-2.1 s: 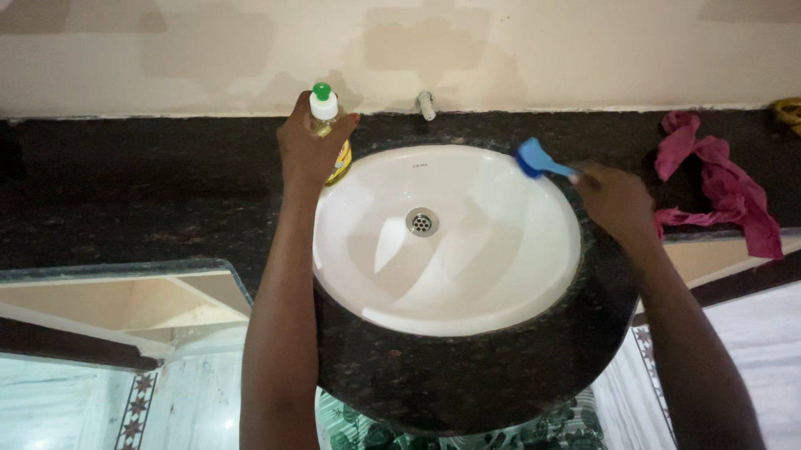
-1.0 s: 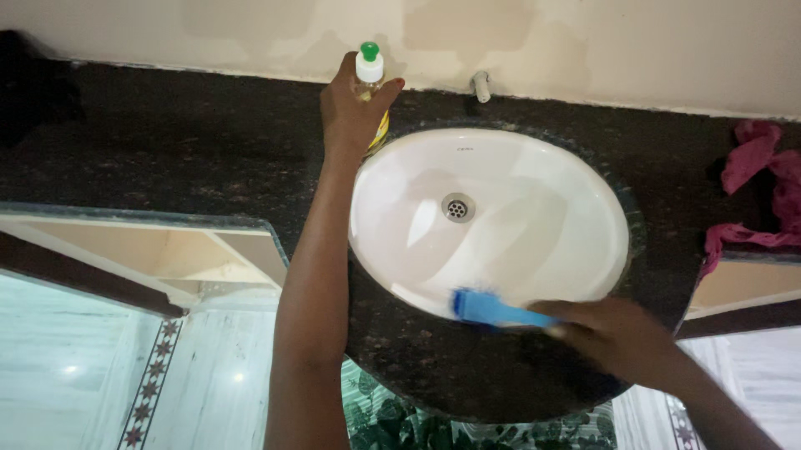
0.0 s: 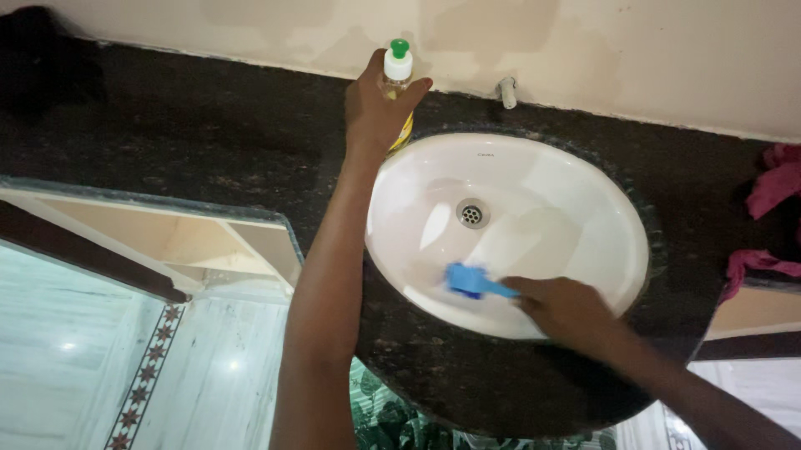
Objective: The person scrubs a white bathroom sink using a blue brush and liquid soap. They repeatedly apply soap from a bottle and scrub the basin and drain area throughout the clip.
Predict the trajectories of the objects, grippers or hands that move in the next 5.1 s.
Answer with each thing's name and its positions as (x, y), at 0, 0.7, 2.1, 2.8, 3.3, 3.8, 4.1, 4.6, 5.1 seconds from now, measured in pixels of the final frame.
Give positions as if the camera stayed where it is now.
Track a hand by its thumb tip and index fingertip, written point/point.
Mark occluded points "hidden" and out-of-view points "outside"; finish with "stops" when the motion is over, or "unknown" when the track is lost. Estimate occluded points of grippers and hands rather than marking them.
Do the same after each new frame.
blue scrub brush: (474, 283) (420, 229) (520, 204) (480, 201) (474, 281) (665, 237) (607, 168) (539, 150) (647, 298)
right hand: (512, 305)/(501, 285) (460, 244)/(446, 231) (543, 224)/(534, 207) (508, 222)/(500, 206) (526, 302)/(509, 289) (693, 288)/(696, 260) (630, 197)/(624, 177) (584, 180)/(561, 157) (699, 355)/(695, 323)

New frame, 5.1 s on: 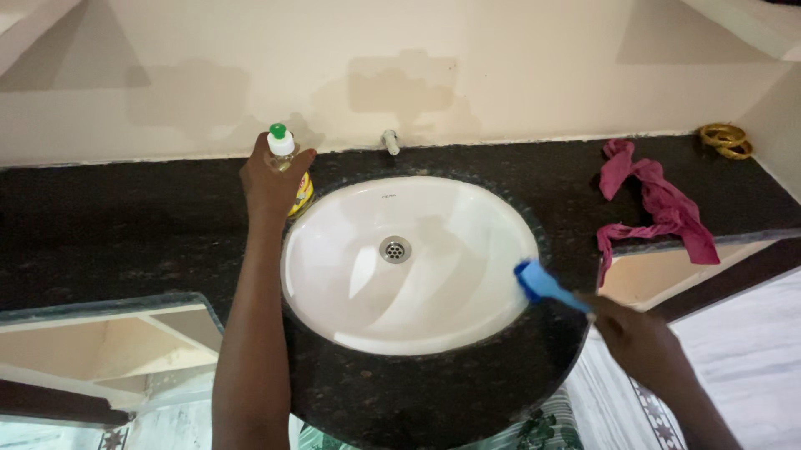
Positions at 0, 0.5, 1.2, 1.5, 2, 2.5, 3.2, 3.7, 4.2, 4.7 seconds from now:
blue scrub brush: (542, 284) (410, 344) (346, 195) (467, 181) (337, 194) (344, 324) (509, 324) (468, 339) (534, 219) (335, 202)
yellow liquid soap bottle with green and white cap: (288, 172) (288, 174) (263, 171) (266, 169) (266, 169) (269, 174) stops
left hand: (312, 153)/(287, 144) (312, 155)/(288, 145) (285, 146)/(260, 140) (287, 144)/(262, 140) (288, 144)/(264, 138) (291, 147)/(265, 141) (297, 150)/(270, 145) stops
right hand: (591, 320)/(582, 295) (468, 365)/(444, 340) (386, 201)/(375, 191) (498, 195)/(491, 180) (375, 203)/(364, 191) (398, 321)/(382, 310) (559, 316)/(540, 303) (524, 340)/(502, 325) (578, 235)/(563, 215) (377, 205)/(362, 197)

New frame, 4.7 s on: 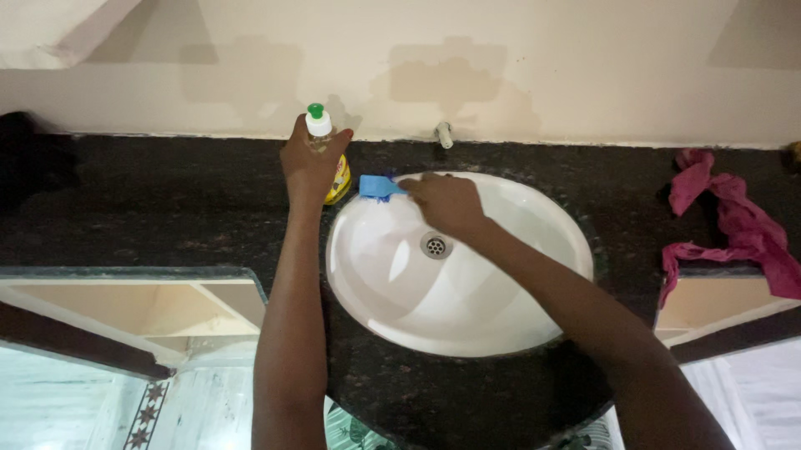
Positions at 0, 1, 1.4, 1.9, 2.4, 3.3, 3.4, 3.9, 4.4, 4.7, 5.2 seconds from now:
blue scrub brush: (380, 188) (530, 336) (369, 301) (449, 172) (452, 219) (471, 273) (515, 232) (517, 261) (473, 269) (474, 239) (457, 234)
right hand: (423, 194)/(408, 185) (585, 360)/(569, 334) (421, 309)/(401, 292) (482, 186)/(477, 174) (481, 230)/(468, 219) (505, 265)/(492, 262) (540, 242)/(526, 237) (540, 256)/(528, 250) (501, 267)/(487, 261) (500, 248)/(485, 242) (481, 260)/(482, 258)

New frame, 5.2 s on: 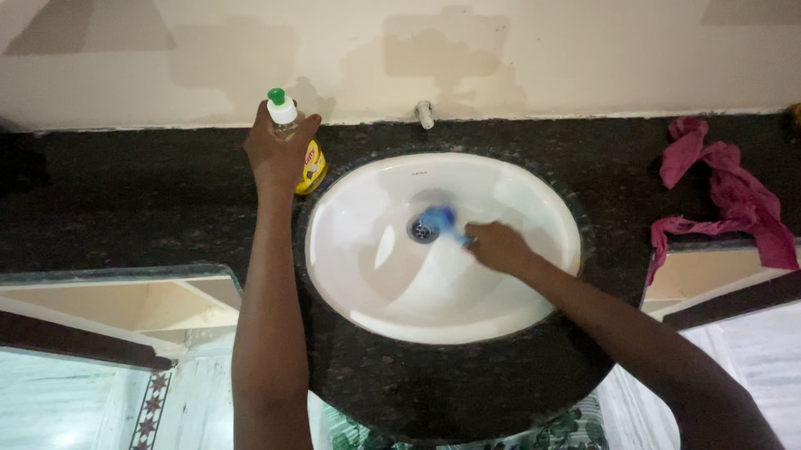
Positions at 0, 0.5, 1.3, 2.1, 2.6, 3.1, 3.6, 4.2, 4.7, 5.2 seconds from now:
blue scrub brush: (442, 222) (428, 230) (382, 232) (381, 273) (438, 290) (448, 294) (491, 267) (493, 218) (478, 215) (454, 206)
right hand: (467, 248)/(468, 246) (463, 255)/(462, 254) (429, 255)/(416, 242) (442, 264)/(423, 260) (500, 256)/(476, 259) (490, 264)/(475, 267) (522, 243)/(510, 246) (507, 220)/(496, 221) (491, 225)/(479, 223) (481, 228)/(464, 212)

